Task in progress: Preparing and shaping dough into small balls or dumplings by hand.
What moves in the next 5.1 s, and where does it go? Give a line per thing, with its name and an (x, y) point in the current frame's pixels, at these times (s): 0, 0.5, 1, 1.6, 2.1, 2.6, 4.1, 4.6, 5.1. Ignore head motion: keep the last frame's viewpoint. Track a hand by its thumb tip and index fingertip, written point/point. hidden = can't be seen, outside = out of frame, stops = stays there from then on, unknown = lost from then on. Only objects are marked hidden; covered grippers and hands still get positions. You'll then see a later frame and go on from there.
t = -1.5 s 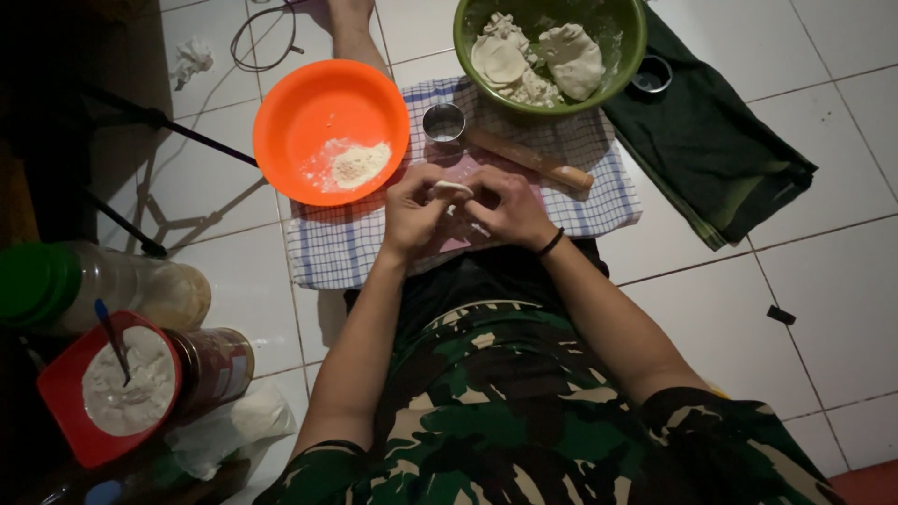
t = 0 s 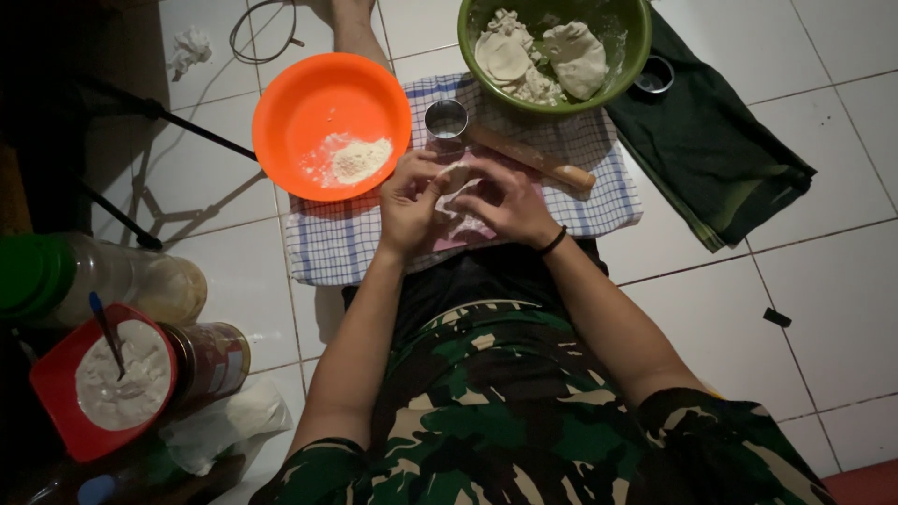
left hand: (452, 179)/(450, 174) (471, 190)/(463, 180) (460, 183)/(457, 177) (466, 188)/(454, 188) (457, 179)/(448, 180) (465, 178)/(458, 172) (446, 162)/(440, 157) (447, 162)/(444, 159) (466, 173)/(462, 160)
right hand: (460, 206)/(459, 172) (467, 198)/(463, 191) (471, 193)/(464, 185) (470, 197)/(465, 189) (469, 190)/(468, 178) (464, 195)/(465, 184) (459, 195)/(461, 170) (471, 170)/(477, 147) (465, 173)/(468, 146)

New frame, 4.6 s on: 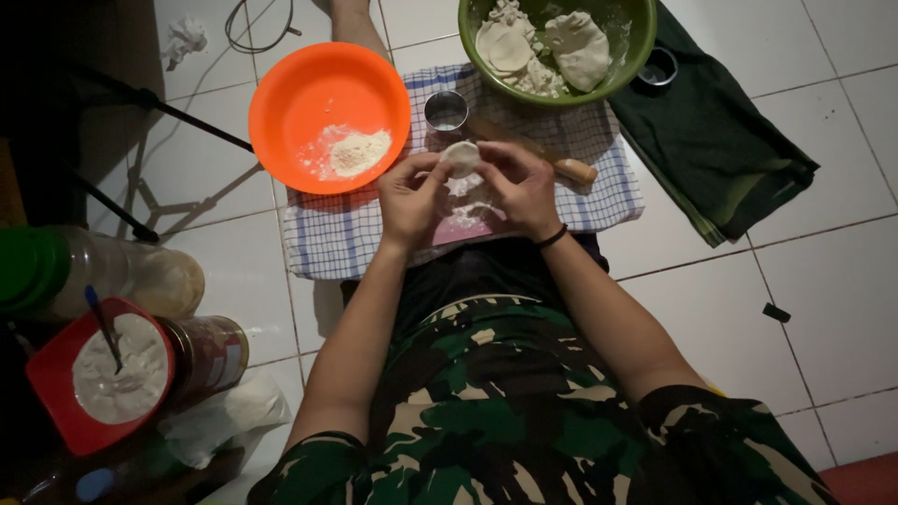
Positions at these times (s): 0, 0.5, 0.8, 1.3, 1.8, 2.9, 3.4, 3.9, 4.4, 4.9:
small white dough disc: (460, 157) (465, 165) (459, 166) (462, 171) (461, 176) (461, 172) (464, 171) (462, 175) (466, 163) (456, 172)
left hand: (447, 158)/(444, 155) (467, 170)/(462, 156) (451, 163)/(448, 141) (466, 175)/(461, 164) (463, 173)/(463, 163) (459, 174)/(455, 164) (462, 178)/(457, 162) (464, 176)/(459, 175) (455, 167)/(454, 157) (458, 169)/(456, 171)
right hand: (471, 166)/(478, 143) (465, 169)/(468, 142) (468, 169)/(472, 160) (469, 175)/(467, 170) (467, 180)/(464, 172) (467, 175)/(465, 164) (470, 180)/(467, 171) (465, 185)/(463, 179) (472, 170)/(472, 164) (463, 196)/(466, 150)

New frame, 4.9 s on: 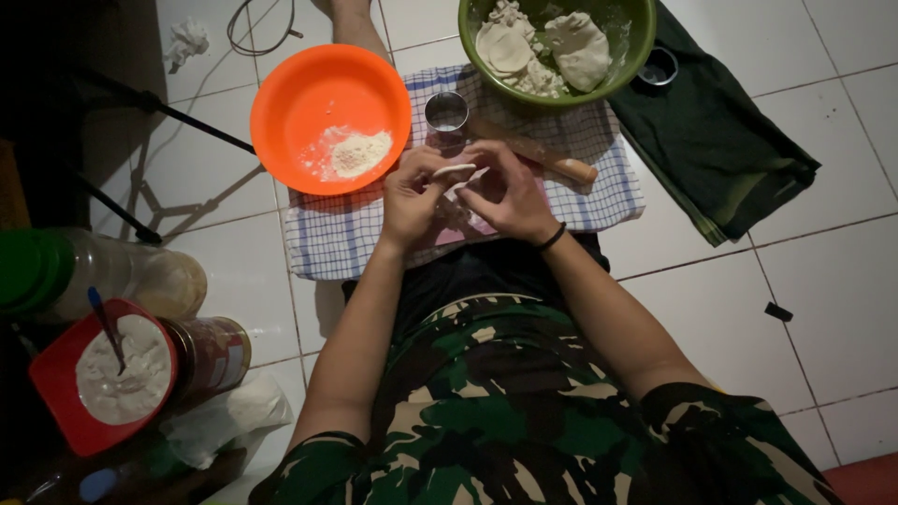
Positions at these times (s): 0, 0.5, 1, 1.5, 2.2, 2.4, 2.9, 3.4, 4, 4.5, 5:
small white dough disc: (455, 171) (464, 163) (459, 163) (464, 162) (465, 168) (459, 171) (458, 172) (466, 161) (470, 166) (474, 163) (461, 165)
left hand: (457, 168)/(455, 170) (464, 176)/(461, 171) (453, 164)/(449, 160) (463, 164)/(460, 154) (462, 171)/(460, 163) (464, 175)/(462, 158) (456, 169)/(454, 167) (452, 162)/(450, 153) (469, 180)/(464, 175) (473, 182)/(462, 151) (460, 168)/(457, 160)
right hand: (462, 195)/(465, 149) (466, 178)/(468, 165) (463, 175)/(466, 170) (464, 173)/(466, 169) (464, 173)/(465, 172) (465, 177)/(463, 175) (458, 187)/(458, 163) (473, 165)/(475, 153) (468, 173)/(470, 150) (473, 169)/(480, 146) (464, 180)/(466, 162)

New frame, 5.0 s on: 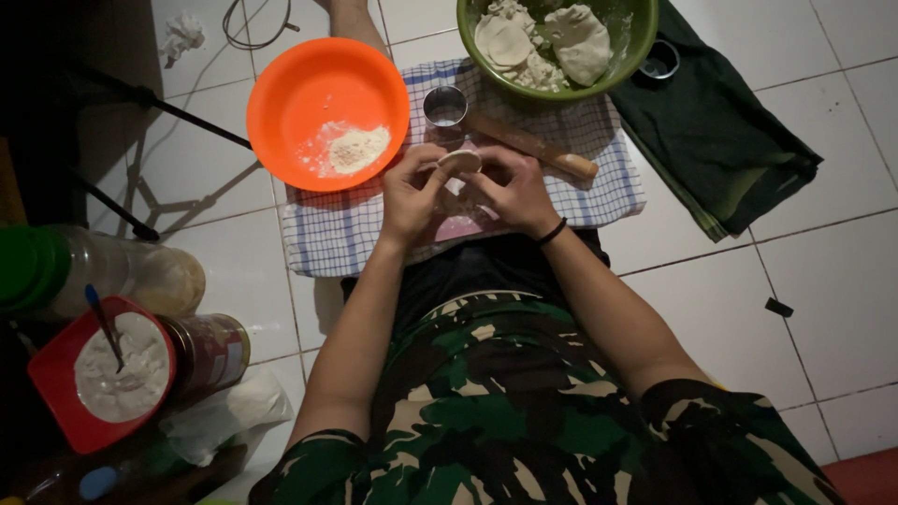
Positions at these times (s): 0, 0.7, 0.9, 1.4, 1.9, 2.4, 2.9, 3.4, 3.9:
left hand: (459, 165)/(456, 157) (453, 170)/(447, 156) (453, 170)/(446, 158) (450, 164)/(444, 154) (460, 175)/(452, 163) (448, 168)/(448, 174) (465, 170)/(467, 169) (450, 164)/(457, 164) (463, 173)/(458, 166)
right hand: (463, 177)/(465, 159) (464, 188)/(461, 168) (458, 192)/(457, 165) (466, 174)/(468, 167) (464, 179)/(464, 173) (464, 187)/(460, 180) (466, 177)/(462, 169) (455, 200)/(458, 160) (472, 178)/(475, 177)

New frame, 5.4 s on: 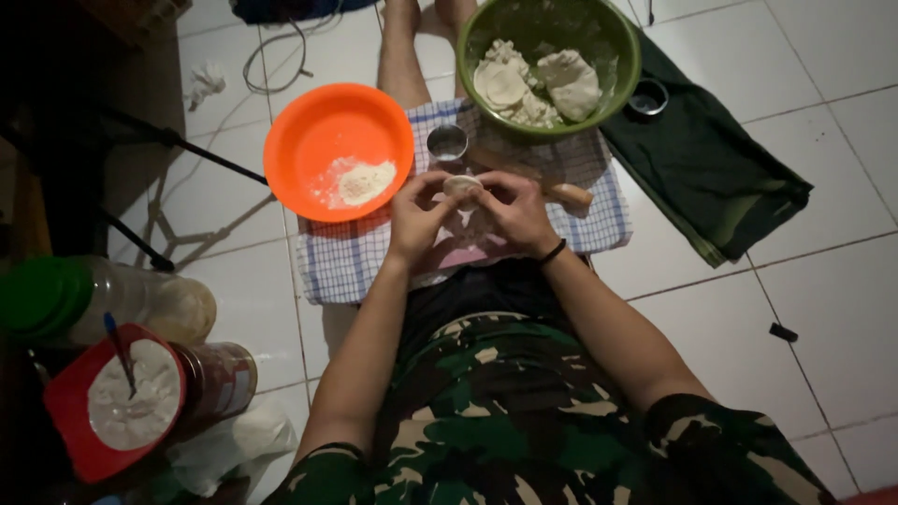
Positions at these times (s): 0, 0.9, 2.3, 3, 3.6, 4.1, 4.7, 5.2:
left hand: (461, 191)/(447, 173) (456, 185)/(452, 179) (463, 185)/(460, 180) (452, 184)/(452, 184) (448, 180)/(450, 183) (465, 189)/(461, 175) (468, 187)/(468, 189) (448, 179)/(451, 172)
right hand: (467, 190)/(469, 185) (465, 192)/(467, 175) (464, 189)/(463, 181) (465, 194)/(467, 187) (464, 192)/(462, 175) (468, 186)/(469, 183) (472, 184)/(475, 182) (463, 188)/(465, 163)

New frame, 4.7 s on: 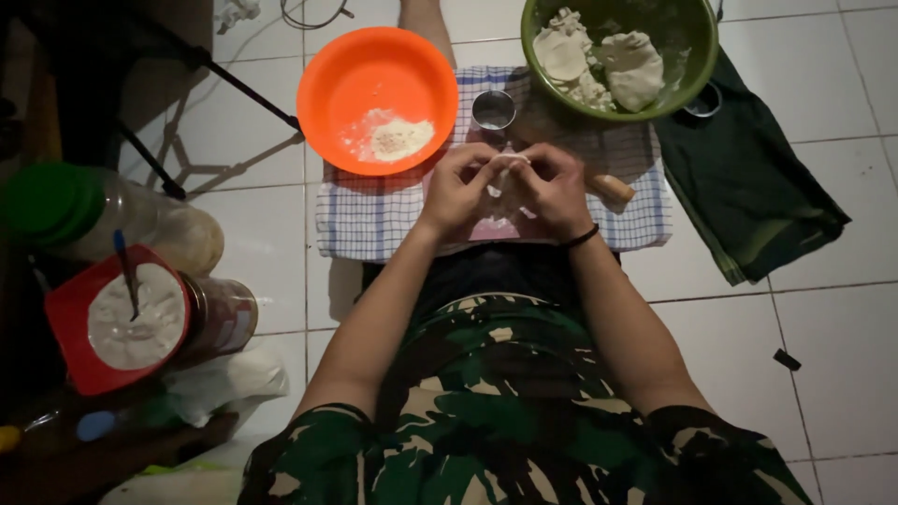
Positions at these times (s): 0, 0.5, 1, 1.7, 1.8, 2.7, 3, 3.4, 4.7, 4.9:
left hand: (506, 165)/(506, 166) (485, 153)/(489, 146) (498, 170)/(497, 151) (502, 169)/(501, 141) (503, 168)/(502, 149) (485, 151)/(487, 146) (491, 155)/(490, 153) (500, 157)/(498, 153) (498, 160)/(491, 142) (494, 156)/(491, 146)
right hand: (510, 162)/(513, 160) (501, 165)/(507, 138) (522, 157)/(526, 144) (507, 159)/(512, 156) (516, 156)/(517, 152) (504, 163)/(502, 157) (504, 163)/(507, 148) (511, 159)/(517, 138) (507, 161)/(508, 153) (508, 157)/(507, 150)

